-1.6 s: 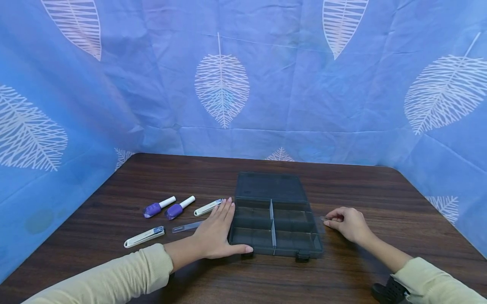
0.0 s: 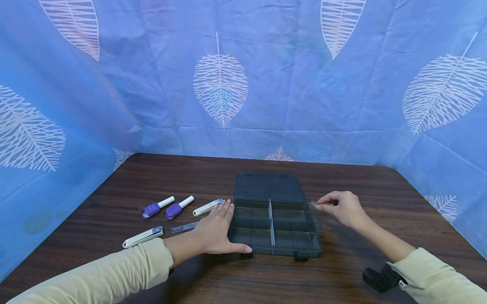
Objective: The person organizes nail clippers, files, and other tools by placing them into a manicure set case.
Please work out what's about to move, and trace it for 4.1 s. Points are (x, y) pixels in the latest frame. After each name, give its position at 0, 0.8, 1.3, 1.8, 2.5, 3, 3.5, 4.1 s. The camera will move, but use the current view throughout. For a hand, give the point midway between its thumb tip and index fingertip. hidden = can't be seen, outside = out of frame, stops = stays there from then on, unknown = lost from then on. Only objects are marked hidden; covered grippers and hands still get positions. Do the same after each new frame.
clear artificial nail tip: (314, 203) (287, 205) (281, 215) stops
right hand: (324, 206) (297, 206) (288, 214) (287, 216) (302, 201) (324, 203) (345, 207) (351, 215)

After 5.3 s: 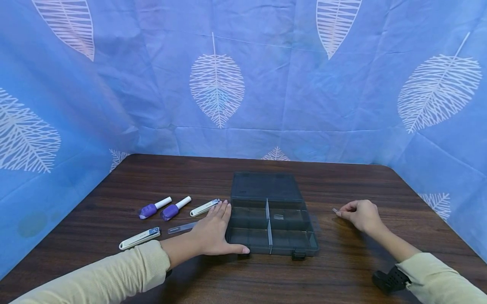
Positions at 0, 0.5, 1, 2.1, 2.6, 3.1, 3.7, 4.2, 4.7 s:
clear artificial nail tip: (336, 211) (333, 206) (312, 203) (289, 216) stops
right hand: (346, 214) (341, 209) (323, 206) (295, 216) (295, 206) (303, 217) (311, 228) (311, 228) unknown

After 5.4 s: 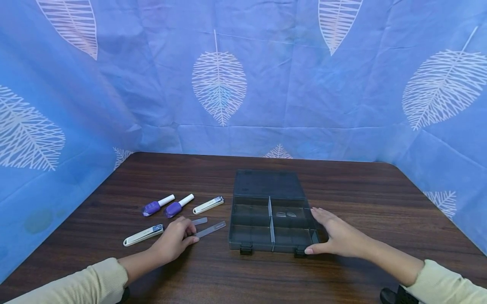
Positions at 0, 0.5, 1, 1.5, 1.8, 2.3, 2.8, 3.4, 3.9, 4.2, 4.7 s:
metal nail file: (208, 231) (208, 231) (209, 221) (235, 221) (251, 224) (253, 231) stops
left hand: (202, 238) (201, 235) (202, 226) (227, 225) (242, 226) (245, 232) (246, 229) (210, 215) (187, 226) (185, 229) (184, 231)

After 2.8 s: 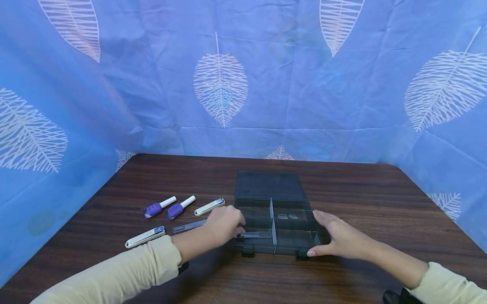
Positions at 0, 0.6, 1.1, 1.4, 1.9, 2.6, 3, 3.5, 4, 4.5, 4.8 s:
metal nail file: (191, 225) (191, 225) (191, 225) (190, 225) (191, 227) (197, 225) (209, 219) (227, 220) (249, 230) (253, 239) (254, 239)
left hand: (248, 231) (212, 217) (189, 228) (187, 230) (185, 232) (190, 227) (201, 222) (218, 224) (238, 229) (247, 235) (247, 237)

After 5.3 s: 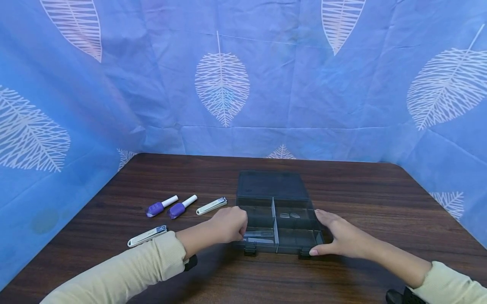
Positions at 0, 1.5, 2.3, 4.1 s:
left hand: (247, 239) (214, 202) (212, 209) (214, 212)

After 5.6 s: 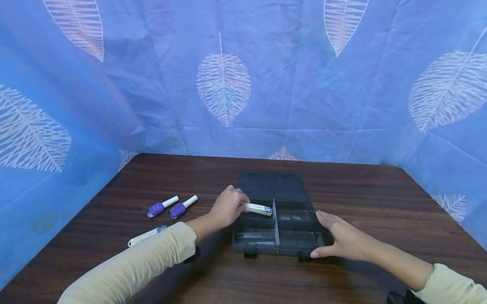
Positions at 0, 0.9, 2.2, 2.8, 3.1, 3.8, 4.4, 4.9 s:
left hand: (256, 207) (251, 210) (237, 201) (205, 206) (190, 208) (158, 221) (149, 241) (146, 243)

